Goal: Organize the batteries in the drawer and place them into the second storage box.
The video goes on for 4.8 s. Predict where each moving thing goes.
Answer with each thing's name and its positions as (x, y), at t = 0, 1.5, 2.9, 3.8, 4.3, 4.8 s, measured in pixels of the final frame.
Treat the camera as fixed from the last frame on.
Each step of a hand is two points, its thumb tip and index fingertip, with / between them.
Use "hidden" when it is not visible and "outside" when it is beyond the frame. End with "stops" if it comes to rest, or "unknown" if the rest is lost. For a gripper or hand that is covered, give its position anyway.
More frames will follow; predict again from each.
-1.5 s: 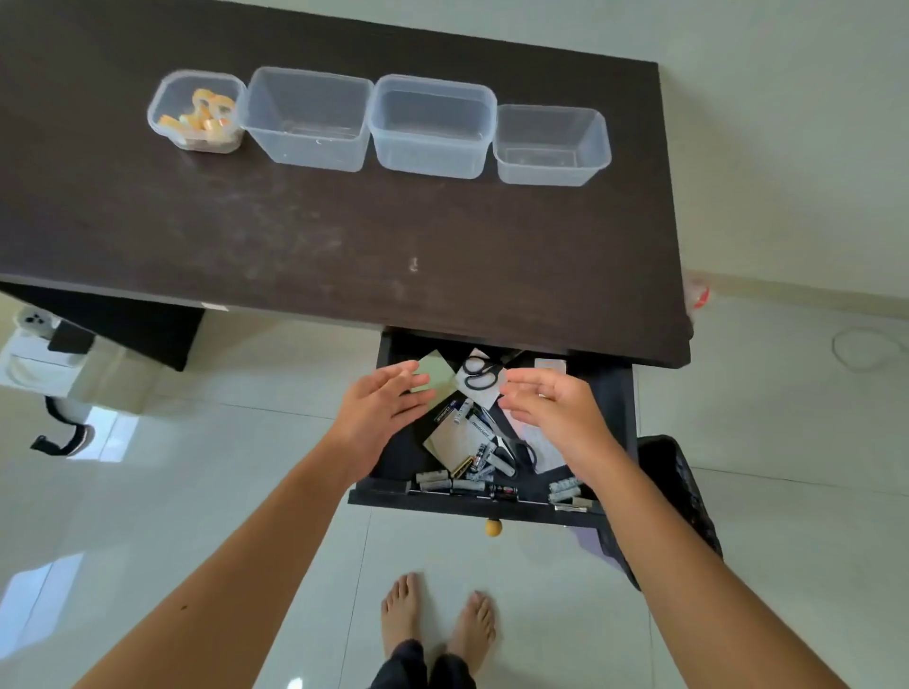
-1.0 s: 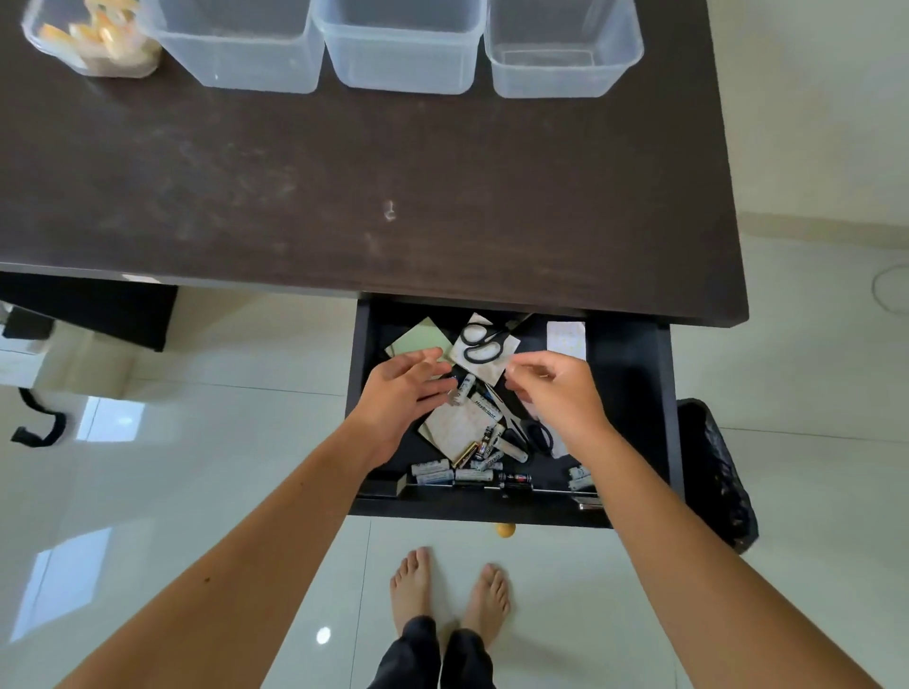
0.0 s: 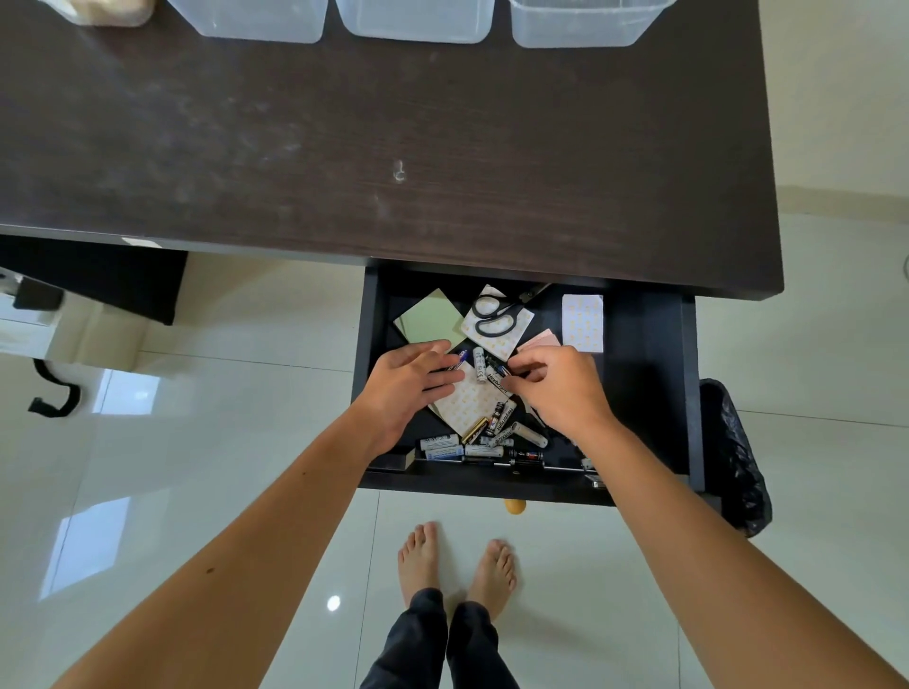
bunch of batteries: (479, 364) (467, 361) (439, 355) (443, 356) (437, 350) (447, 387)
bunch of batteries: (500, 416) (515, 356) (526, 396) (539, 403) (569, 405) (539, 428)
left hand: (445, 352)/(449, 347) (461, 373)/(452, 368) (465, 360)/(457, 352) (472, 370)/(460, 355) (459, 352)/(451, 339) (473, 386)/(472, 376)
right hand: (504, 380)/(509, 365) (512, 364)/(506, 342) (509, 414)/(499, 402) (529, 422)/(523, 406) (529, 426)/(538, 424) (524, 451)/(517, 435)

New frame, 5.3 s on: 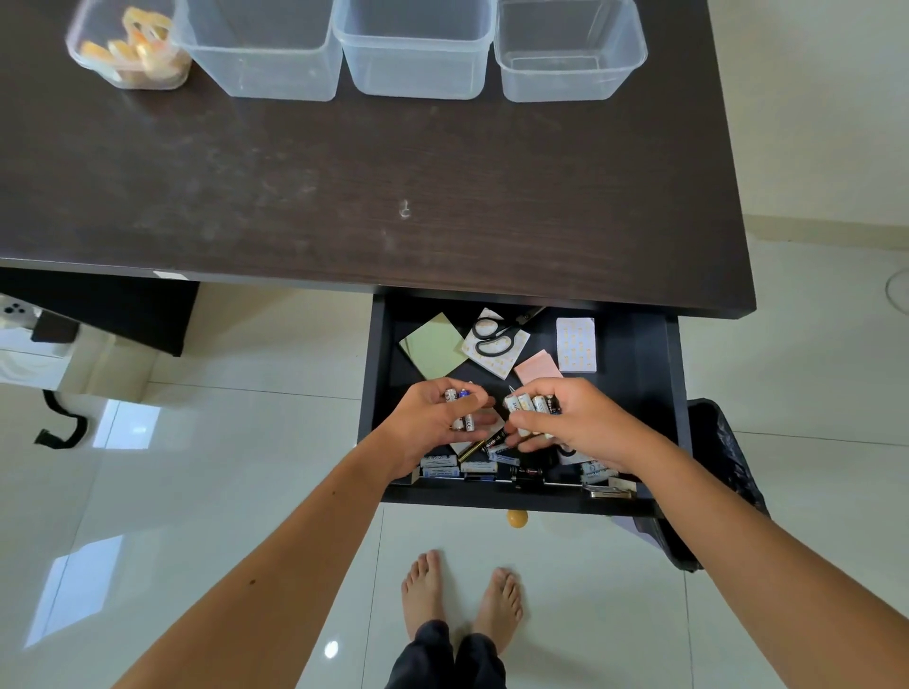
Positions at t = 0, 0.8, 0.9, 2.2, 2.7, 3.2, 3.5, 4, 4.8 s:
bunch of batteries: (531, 406) (511, 390) (508, 389) (528, 435) (511, 446) (513, 449) (511, 452) (513, 433) (496, 433)
left hand: (485, 399)/(484, 397) (497, 396)/(489, 384) (497, 396)/(494, 383) (472, 384)/(471, 377) (472, 385)/(469, 380) (473, 388)/(470, 383) (472, 389)/(469, 383) (472, 390)/(470, 384) (468, 385)/(474, 373)
right hand: (513, 421)/(505, 408) (497, 411)/(496, 380) (493, 408)/(487, 379) (513, 451)/(506, 434) (501, 455)/(498, 439) (506, 454)/(503, 446) (507, 456)/(504, 446) (510, 439)/(501, 431) (476, 460)/(468, 443)

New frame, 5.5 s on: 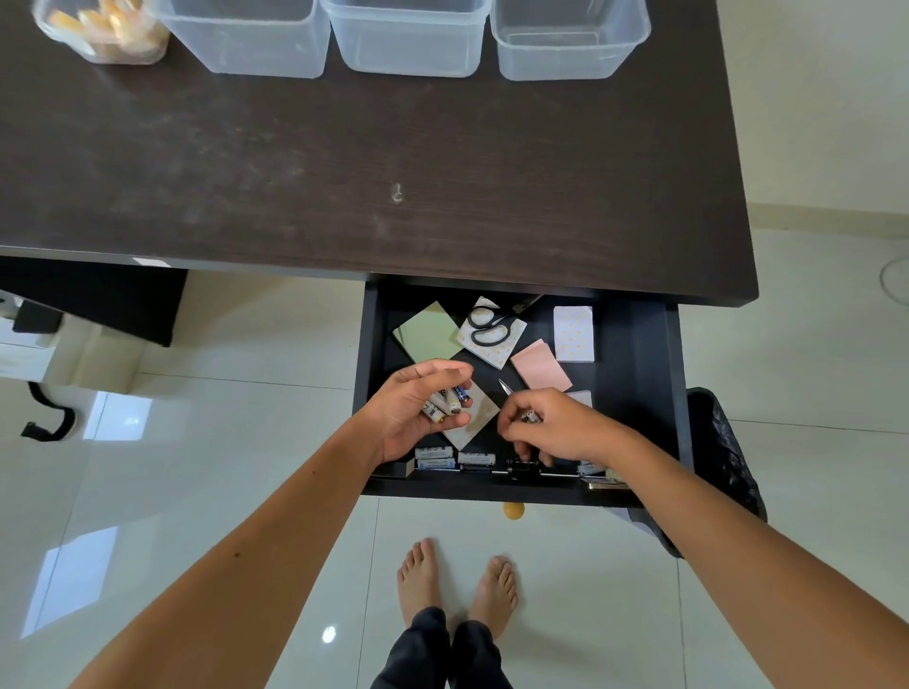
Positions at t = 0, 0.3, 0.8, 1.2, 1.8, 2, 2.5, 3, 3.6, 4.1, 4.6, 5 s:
bunch of batteries: (445, 402) (445, 405) (448, 408) (468, 421) (456, 413) (450, 386) (447, 386) (448, 385) (457, 399) (467, 420) (466, 425) (456, 425)
bunch of batteries: (528, 416) (506, 435) (542, 407) (548, 381) (548, 393) (521, 430) (528, 441) (531, 448) (569, 427) (594, 419) (590, 425) (592, 429)
left hand: (472, 374)/(475, 372) (473, 381)/(476, 379) (478, 390)/(476, 391) (499, 405)/(503, 405) (485, 400)/(485, 396) (470, 373)/(474, 362) (468, 370)/(470, 357) (469, 371)/(471, 359) (480, 383)/(492, 353) (508, 409)/(497, 408) (505, 414)/(501, 415) (493, 413)/(489, 415)
right hand: (503, 430)/(502, 434) (487, 468)/(485, 453) (512, 427)/(517, 419) (512, 395)/(511, 388) (514, 404)/(514, 404) (496, 455)/(488, 446) (516, 466)/(518, 456) (521, 468)/(513, 462) (555, 428)/(532, 429) (567, 459)/(578, 448) (571, 455)/(569, 453) (584, 451)/(573, 446)

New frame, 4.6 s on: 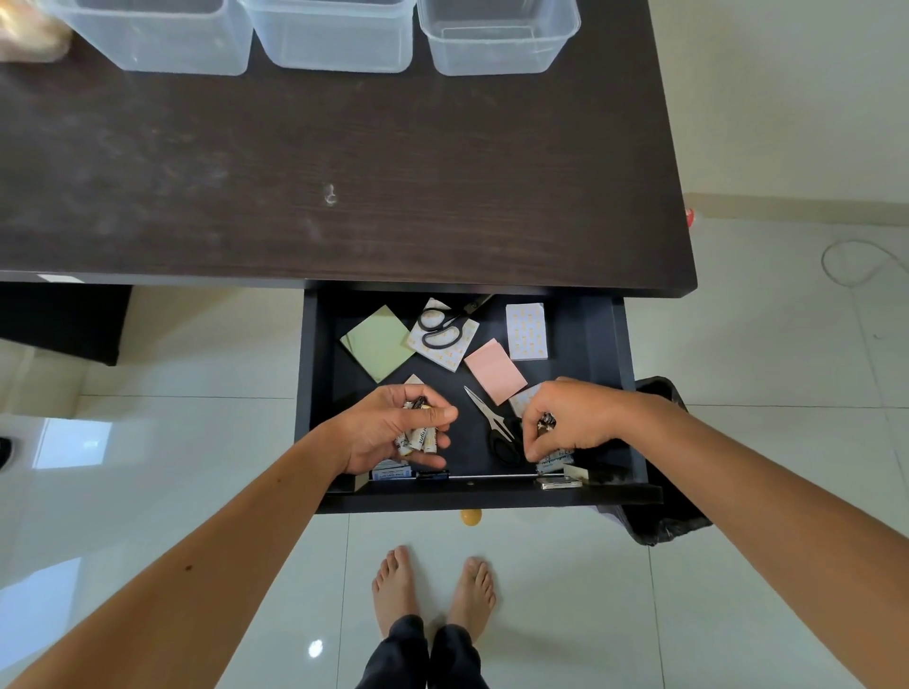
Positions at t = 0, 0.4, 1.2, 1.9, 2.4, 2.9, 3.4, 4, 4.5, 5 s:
bunch of batteries: (416, 432) (407, 433) (410, 433) (409, 433) (410, 435) (406, 433) (379, 428) (346, 425) stops
bunch of batteries: (545, 423) (549, 426) (549, 441) (548, 446) (550, 451) (537, 432) (496, 433) (420, 436) (415, 447) (420, 448)
left hand: (456, 419)/(453, 420) (445, 418)/(441, 420) (444, 418)/(442, 418) (444, 418)/(442, 419) (445, 420)/(443, 420) (442, 418)/(440, 418) (417, 411)/(414, 412) (375, 397)/(377, 402) stops
right hand: (527, 454)/(526, 453) (542, 449)/(531, 444) (552, 468)/(536, 451) (542, 467)/(531, 460) (545, 468)/(534, 470) (514, 436)/(502, 438) (467, 415)/(459, 430) (395, 469)/(387, 442) (396, 476)/(391, 461) (402, 470)/(396, 460)

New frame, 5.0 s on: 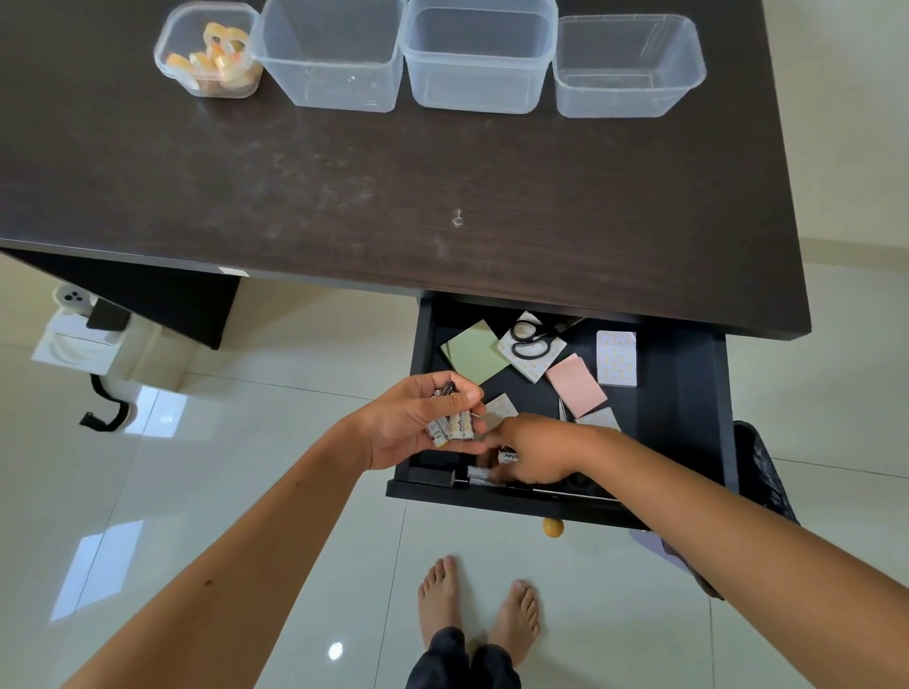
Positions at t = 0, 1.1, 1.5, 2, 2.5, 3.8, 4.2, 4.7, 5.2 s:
bunch of batteries: (450, 420) (515, 428) (496, 406) (487, 411) (491, 413) (485, 414) (467, 402) (410, 344) (307, 243)
bunch of batteries: (506, 456) (587, 415) (577, 447) (541, 458) (575, 448) (614, 397) (603, 401) (536, 326) (410, 204)
left hand: (480, 401)/(479, 404) (547, 414)/(546, 413) (515, 390)/(516, 392) (505, 396)/(509, 401) (510, 394)/(512, 403) (513, 390)/(519, 388) (489, 372)/(502, 366) (428, 309)/(441, 310) (316, 198)/(327, 212)
right hand: (489, 474)/(480, 465) (549, 421)/(556, 409) (546, 462)/(543, 459) (522, 476)/(519, 476) (547, 455)/(533, 446) (580, 394)/(578, 393) (570, 397)/(565, 399) (498, 325)/(496, 327) (358, 194)/(363, 202)

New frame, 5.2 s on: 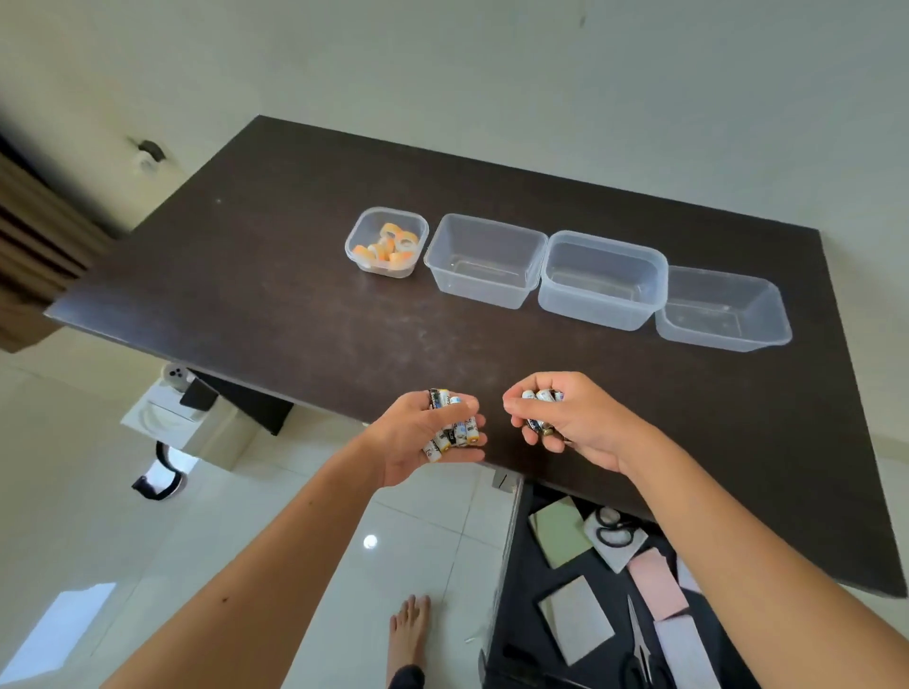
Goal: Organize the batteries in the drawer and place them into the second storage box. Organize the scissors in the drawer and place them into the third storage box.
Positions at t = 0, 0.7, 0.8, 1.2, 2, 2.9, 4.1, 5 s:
bunch of batteries: (450, 428) (464, 255) (468, 256) (477, 281) stops
bunch of batteries: (543, 411) (526, 260) (524, 257) (501, 287) stops
small scissors with black loop handles: (618, 528) (618, 528) (618, 528) (618, 528) (618, 528) (618, 528) (623, 530) (601, 537)
left hand: (476, 405)/(476, 409) (484, 235)/(477, 244) (484, 236)/(478, 245) (474, 227)/(473, 243) (467, 219)/(483, 232) (596, 529)/(601, 535) (608, 540)/(591, 530) (587, 566)/(578, 540)
right hand: (510, 406)/(509, 408) (504, 235)/(502, 238) (506, 233)/(502, 237) (510, 250)/(502, 241) (548, 261)/(539, 252) (682, 567)/(668, 555) (652, 595)/(648, 580) (637, 644)/(642, 625)

